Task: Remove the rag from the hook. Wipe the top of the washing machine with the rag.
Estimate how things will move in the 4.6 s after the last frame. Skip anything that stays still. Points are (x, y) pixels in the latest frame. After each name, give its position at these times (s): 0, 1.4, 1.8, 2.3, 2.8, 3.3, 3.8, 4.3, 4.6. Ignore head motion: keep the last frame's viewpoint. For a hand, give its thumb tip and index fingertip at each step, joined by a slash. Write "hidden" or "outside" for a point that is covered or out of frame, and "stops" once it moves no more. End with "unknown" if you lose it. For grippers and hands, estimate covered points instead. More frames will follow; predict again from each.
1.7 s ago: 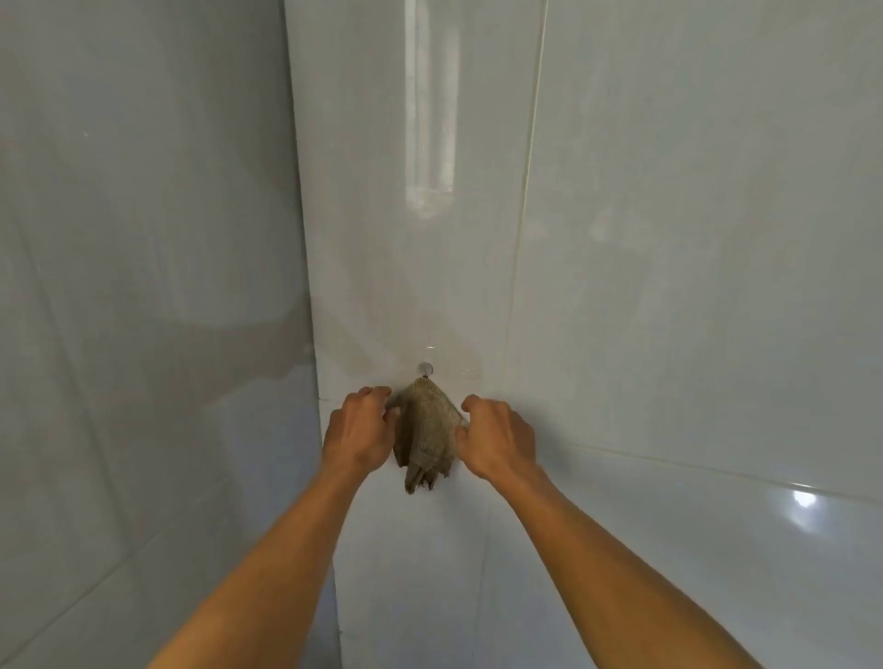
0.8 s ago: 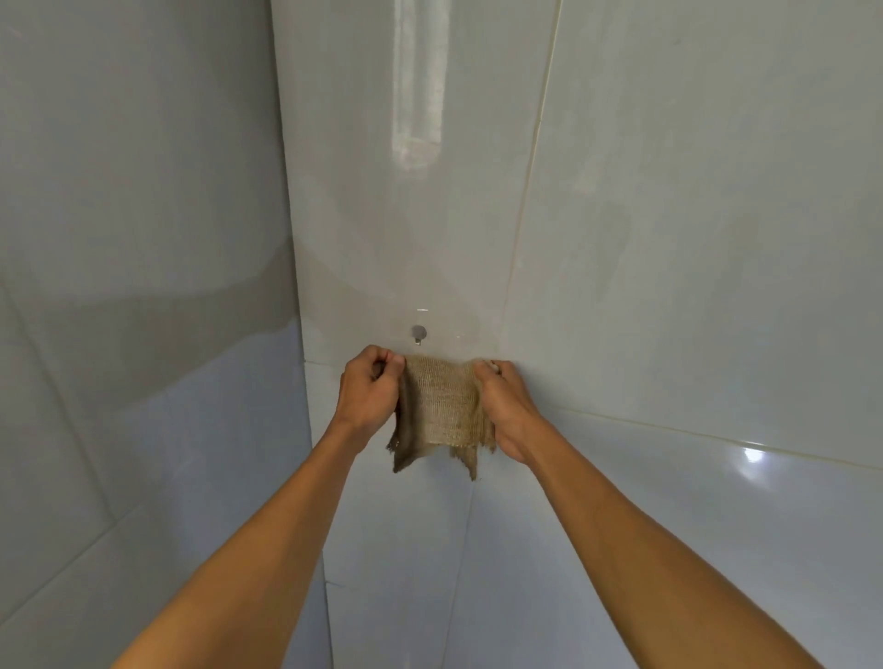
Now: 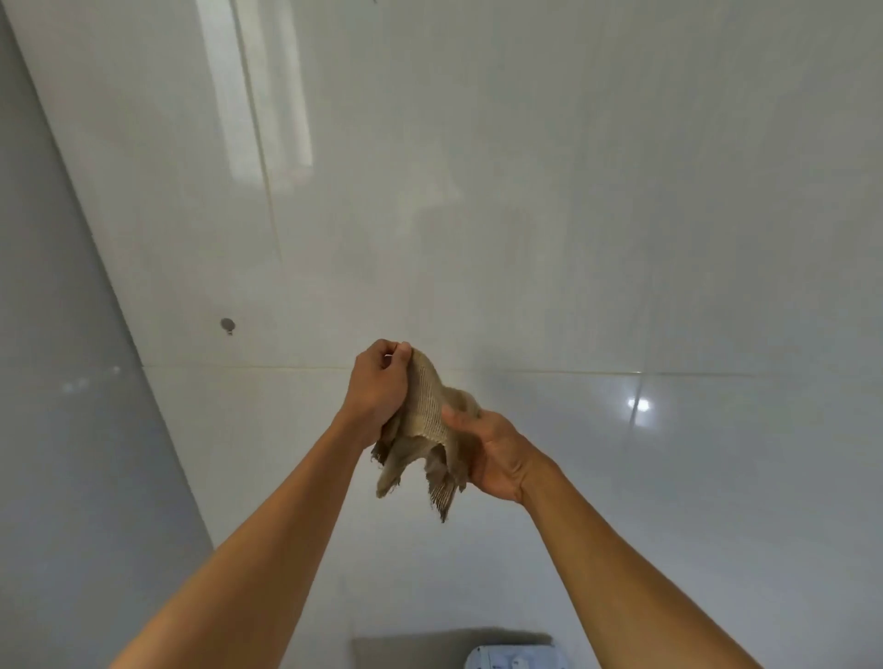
brown frayed rag: (426, 429) (535, 663) outside outside outside outside outside outside outside
left hand: (402, 338)/(413, 353) (510, 661)/(504, 656) outside outside stops
right hand: (435, 411)/(423, 420) outside/(532, 666) outside outside outside outside outside outside outside

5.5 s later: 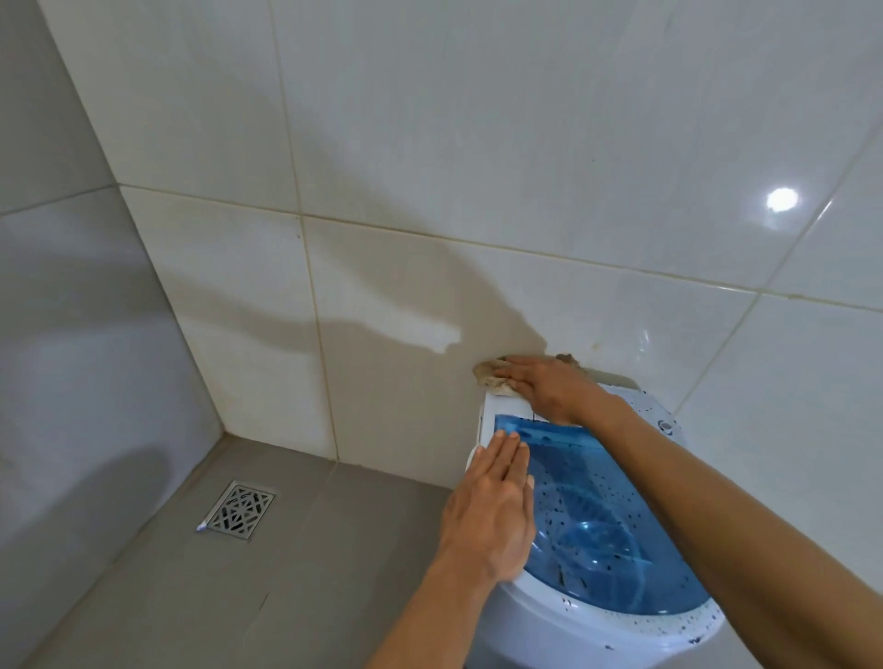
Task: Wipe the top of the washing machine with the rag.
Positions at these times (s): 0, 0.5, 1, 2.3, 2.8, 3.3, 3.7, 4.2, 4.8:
brown frayed rag: (513, 377) (514, 373) (533, 378) (537, 401) (557, 402) (611, 403) (655, 417) (652, 422) (641, 413)
right hand: (510, 381)/(492, 368) (514, 384)/(500, 360) (526, 395)/(500, 366) (526, 375)/(527, 380) (535, 372)/(536, 377) (572, 372)/(573, 387) (624, 379)/(615, 385) (622, 373)/(624, 384) (621, 440)/(614, 387)

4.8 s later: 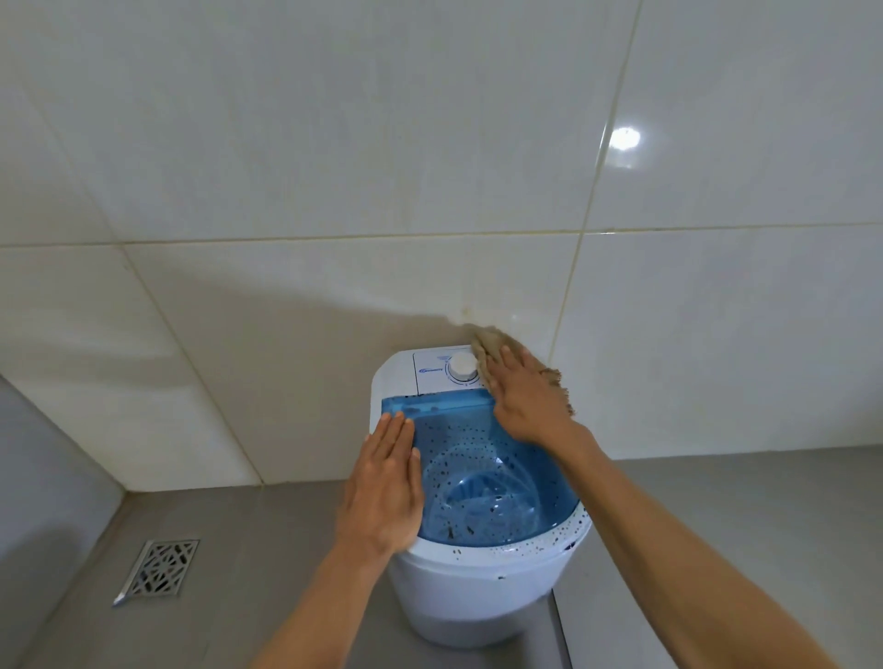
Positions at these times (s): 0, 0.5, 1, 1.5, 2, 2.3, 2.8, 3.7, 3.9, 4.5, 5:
brown frayed rag: (512, 363) (514, 386) (524, 387) (524, 380) (484, 408) (500, 408) (447, 413) (434, 404) (474, 416) (468, 385) (465, 368)
right hand: (500, 392)/(486, 345) (494, 409)/(494, 366) (498, 398)/(524, 366) (515, 376)/(505, 361) (451, 390)/(439, 386) (451, 387)/(454, 389) (406, 404)/(406, 401) (406, 390)/(400, 388) (430, 396)/(435, 395) (446, 347)/(447, 356) (439, 387)/(419, 367)

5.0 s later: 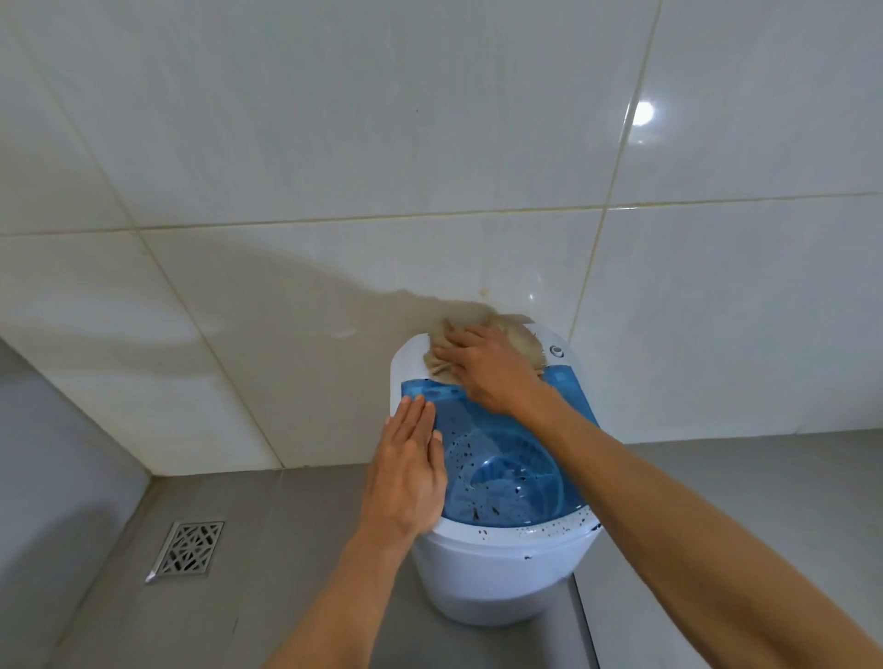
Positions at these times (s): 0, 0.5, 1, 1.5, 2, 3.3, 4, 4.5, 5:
brown frayed rag: (486, 350) (486, 358) (486, 357) (482, 362) (522, 373) (567, 380) (584, 406) (591, 422) (595, 447)
right hand: (459, 369)/(438, 350) (463, 372)/(451, 346) (464, 377)/(451, 357) (452, 384)/(443, 357) (490, 397)/(481, 367) (563, 376)/(574, 355) (590, 396)/(584, 378) (588, 433)/(579, 411) (594, 463)/(590, 430)

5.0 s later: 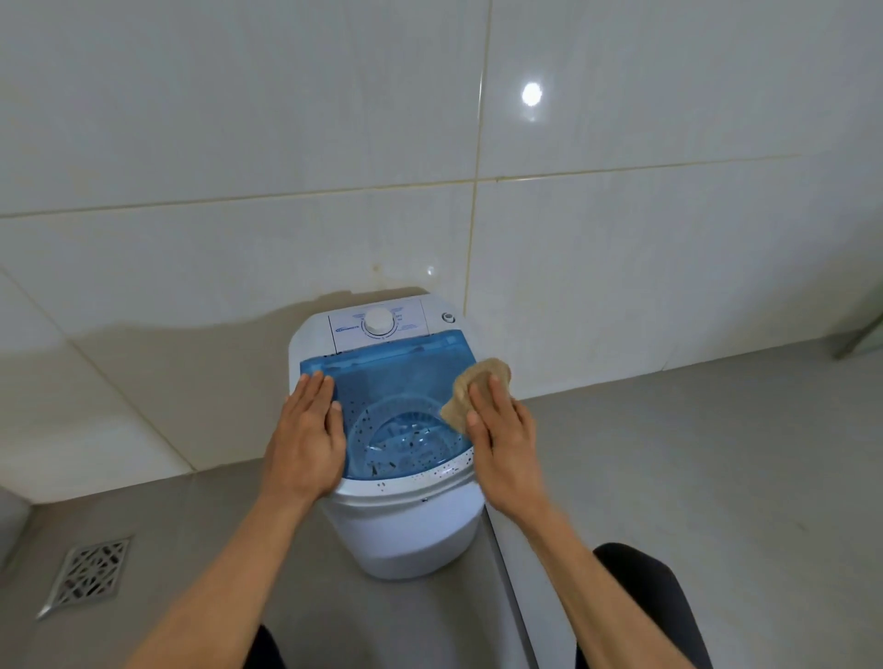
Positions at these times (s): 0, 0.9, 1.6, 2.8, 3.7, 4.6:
brown frayed rag: (476, 395) (479, 440) (472, 450) (479, 458) (470, 437) (415, 436)
right hand: (475, 408)/(472, 381) (463, 453)/(504, 433) (446, 463)/(492, 447) (484, 473)/(507, 453) (440, 446)/(463, 415) (368, 440)/(368, 397)

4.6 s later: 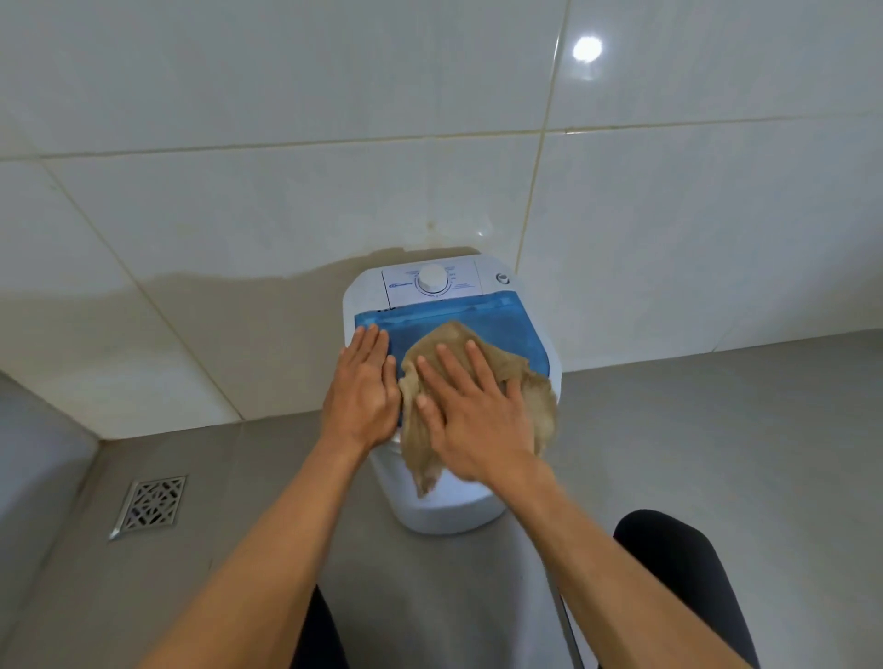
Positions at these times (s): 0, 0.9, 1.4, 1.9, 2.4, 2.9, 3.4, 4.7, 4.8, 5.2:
brown frayed rag: (472, 392) (447, 359) (477, 342) (493, 325) (463, 323) (513, 304) (508, 349) (512, 379) (498, 387) (507, 378)
right hand: (426, 393)/(425, 352) (411, 370)/(401, 332) (428, 344)/(422, 309) (443, 320)/(444, 293) (416, 335)/(398, 300) (488, 304)/(483, 281) (465, 351)/(468, 316) (479, 382)/(477, 379) (451, 388)/(454, 387) (463, 377)/(476, 395)

